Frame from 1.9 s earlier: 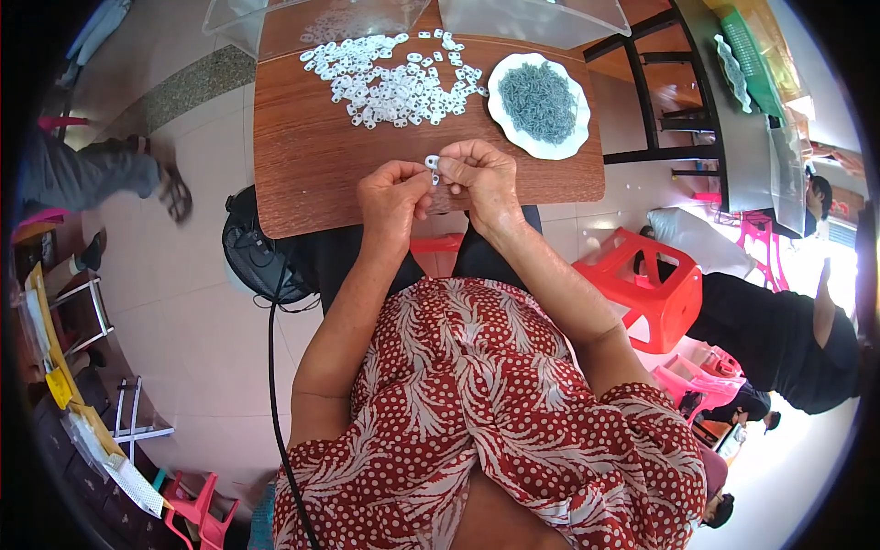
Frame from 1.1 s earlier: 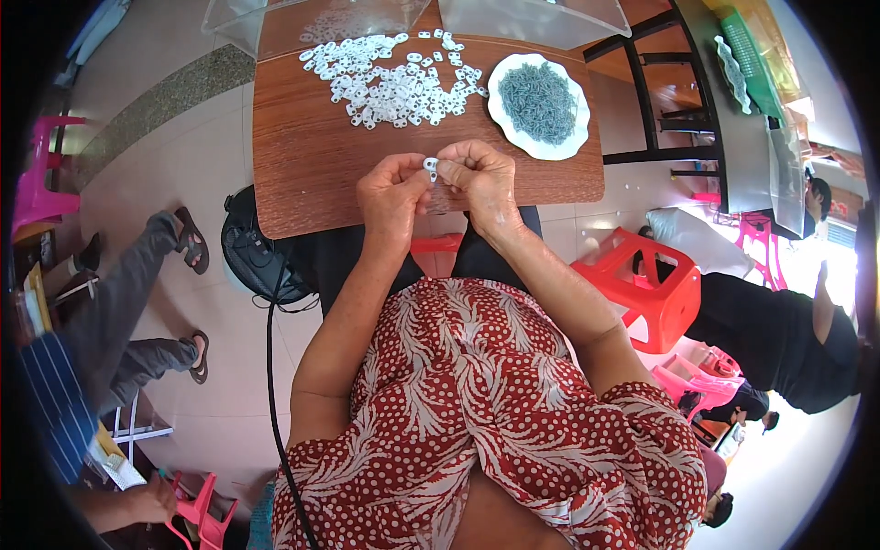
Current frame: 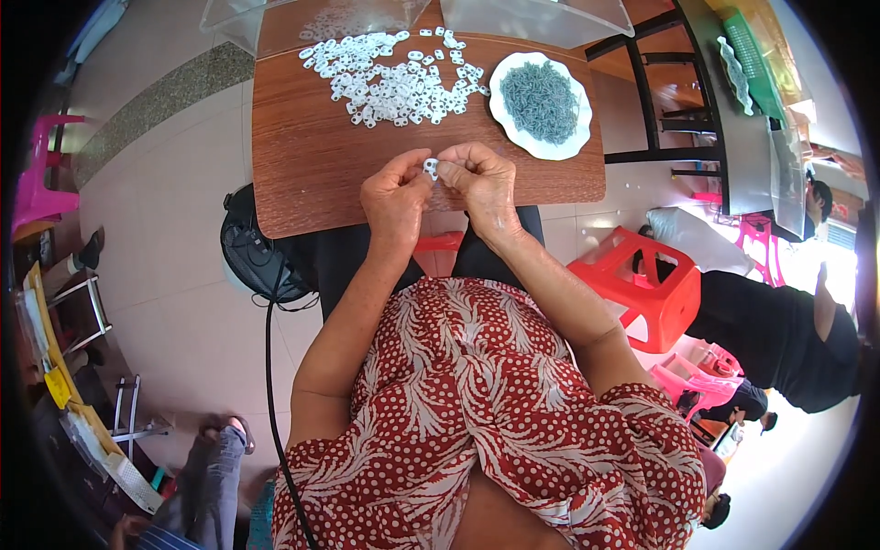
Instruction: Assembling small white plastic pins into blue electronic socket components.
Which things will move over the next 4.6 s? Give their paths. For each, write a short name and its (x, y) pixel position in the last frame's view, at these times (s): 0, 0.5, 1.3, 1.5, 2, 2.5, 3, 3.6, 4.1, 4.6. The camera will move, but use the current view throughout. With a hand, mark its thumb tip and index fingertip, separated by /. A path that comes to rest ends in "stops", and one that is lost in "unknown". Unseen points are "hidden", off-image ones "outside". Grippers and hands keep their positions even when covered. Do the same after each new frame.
right hand: (441, 166)/(442, 164) (437, 176)/(437, 163) (440, 182)/(442, 157) stops

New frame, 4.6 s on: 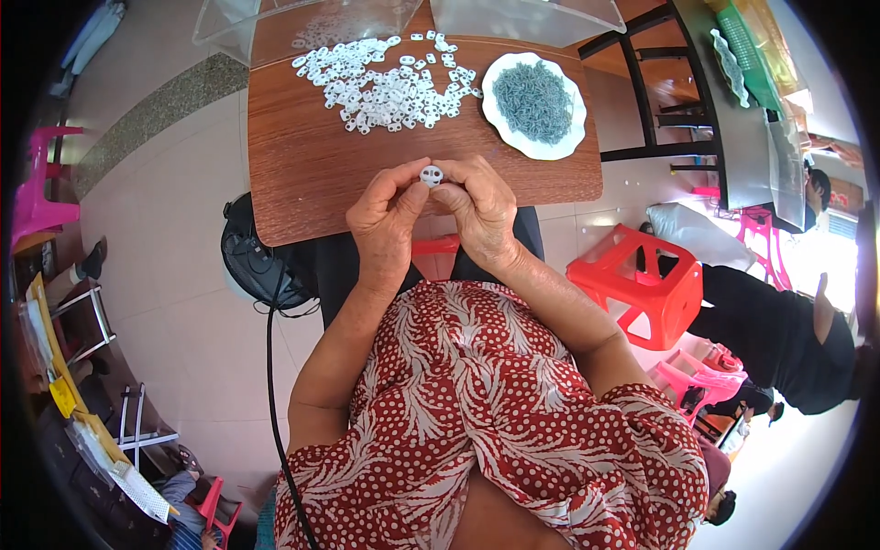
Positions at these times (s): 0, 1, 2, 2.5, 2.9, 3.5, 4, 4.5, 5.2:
white plastic two-hole connector: (430, 176) (434, 180) (548, 49) hidden hidden hidden hidden hidden hidden
small white plastic piece: (407, 60) (407, 60) (407, 60) (407, 60) (407, 60) (407, 60) (405, 59) (426, 117) (435, 135)
left hand: (425, 184)/(425, 162) (428, 188)/(427, 169) (526, 390)/(580, 347) outside/(526, 543) (77, 260)/(83, 240) (188, 232)/(186, 221) (335, 169)/(338, 155) (390, 147)/(392, 134) (422, 142)/(432, 142)
right hand: (436, 188)/(437, 169) (438, 189)/(444, 169) (551, 51)/(549, 49) outside (482, 98)/(479, 86) (431, 65)/(427, 60) (417, 64)/(414, 59) (434, 124)/(432, 114) (448, 154)/(444, 142)

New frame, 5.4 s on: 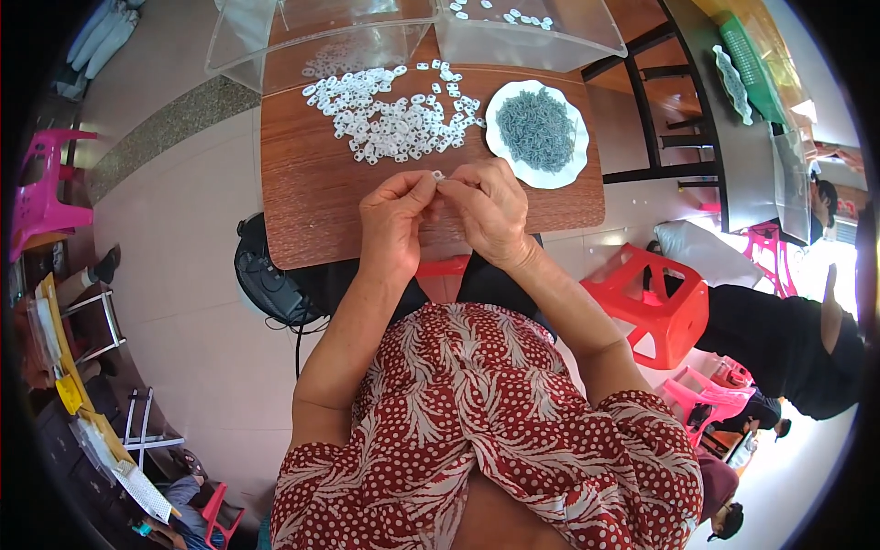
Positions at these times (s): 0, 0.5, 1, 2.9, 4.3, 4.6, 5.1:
small white plastic piece: (437, 176) (446, 188) (426, 208) hidden (409, 199) stops
left hand: (428, 176)/(436, 175) (441, 183)/(443, 181) (425, 203)/(428, 203) unknown
right hand: (458, 195)/(452, 183) (462, 193)/(459, 186) (495, 192)/(497, 182) (512, 170)/(514, 168) (445, 153)/(445, 149) (456, 156)/(456, 152) (449, 164)/(441, 159)

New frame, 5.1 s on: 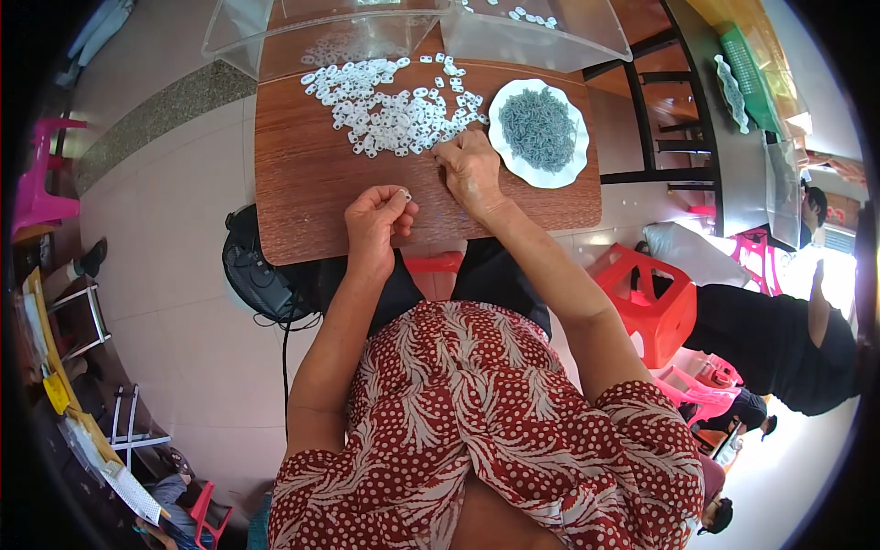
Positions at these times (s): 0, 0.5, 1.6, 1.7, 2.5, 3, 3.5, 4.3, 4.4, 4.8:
small white plastic piece: (406, 194) (409, 195) (426, 198) (425, 198) (424, 196) (418, 201) (401, 195) stops
small white plastic piece: (421, 92) (421, 92) (421, 92) (421, 92) (421, 92) (421, 92) (421, 92) (420, 92) (424, 89) (442, 146)
left hand: (403, 192)/(404, 193) (406, 192)/(406, 194) (425, 195)/(428, 194) (426, 197)/(429, 196) (421, 195)/(424, 191) (416, 201)/(421, 199) (399, 193)/(402, 190) unknown
right hand: (448, 159)/(440, 154) (450, 169)/(445, 164) (436, 195)/(439, 184) (435, 198)/(438, 187) (436, 193)/(433, 186) (430, 199)/(431, 196) (434, 164)/(427, 159) (431, 89)/(427, 84) (433, 91)/(431, 85) (453, 142)/(446, 140)

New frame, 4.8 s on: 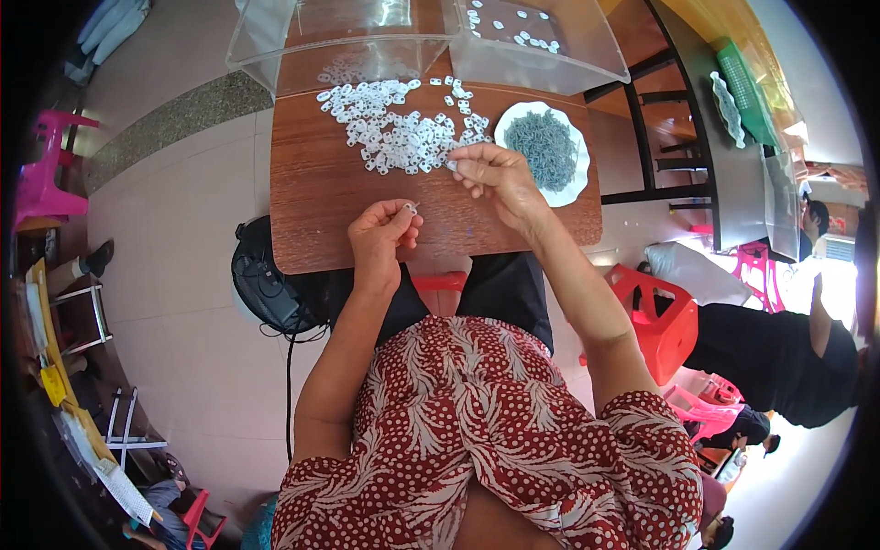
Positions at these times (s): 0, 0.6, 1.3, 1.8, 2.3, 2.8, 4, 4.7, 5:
small white plastic piece: (411, 209) (433, 207) (437, 215) (438, 216) (438, 215) hidden (445, 217) stops
small white plastic piece: (451, 165) (447, 206) (455, 207) (450, 206) (445, 208) stops
left hand: (408, 206)/(411, 206) (431, 205)/(434, 204) (435, 213)/(436, 208) stops
right hand: (462, 161)/(454, 159) (450, 201)/(443, 204) (461, 199)/(455, 192) (460, 199)/(455, 192) (453, 204)/(451, 196) (452, 210)/(449, 203) (444, 229)/(445, 202) stops

